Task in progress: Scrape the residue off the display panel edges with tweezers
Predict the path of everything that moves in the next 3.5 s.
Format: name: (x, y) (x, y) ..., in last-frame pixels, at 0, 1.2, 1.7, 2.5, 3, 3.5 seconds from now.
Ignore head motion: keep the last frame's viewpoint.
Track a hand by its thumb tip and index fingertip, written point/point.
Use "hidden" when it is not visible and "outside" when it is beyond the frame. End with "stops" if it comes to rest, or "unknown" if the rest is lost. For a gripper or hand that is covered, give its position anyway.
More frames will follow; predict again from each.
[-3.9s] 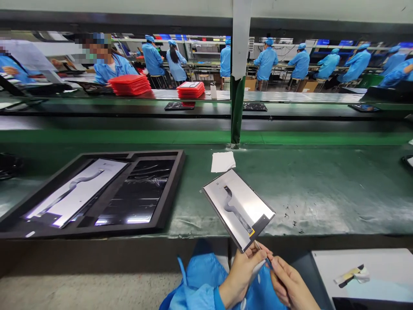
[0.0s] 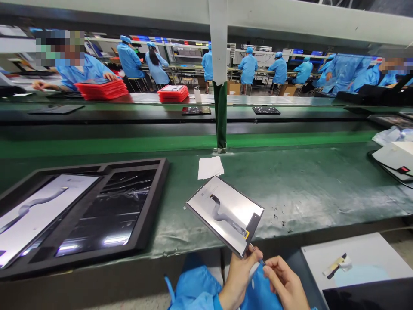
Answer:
left hand: (262, 251)/(258, 253) (257, 254)/(252, 255) (241, 250)/(250, 247) (256, 256)/(260, 251) (257, 252)/(253, 257) (253, 253)/(251, 256)
right hand: (265, 264)/(265, 272) (261, 263)/(258, 276) (261, 261)/(256, 278) (258, 255)/(256, 272) (256, 272)/(257, 278) unknown

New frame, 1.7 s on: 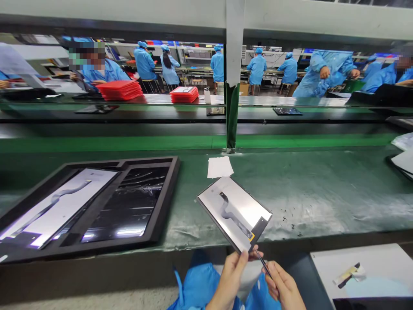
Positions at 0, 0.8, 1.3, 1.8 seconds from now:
left hand: (250, 249)/(259, 248) (265, 257)/(269, 252) (266, 253)/(262, 257) (263, 253)/(260, 256)
right hand: (270, 262)/(264, 278) (268, 255)/(264, 273) (265, 272)/(264, 279) unknown

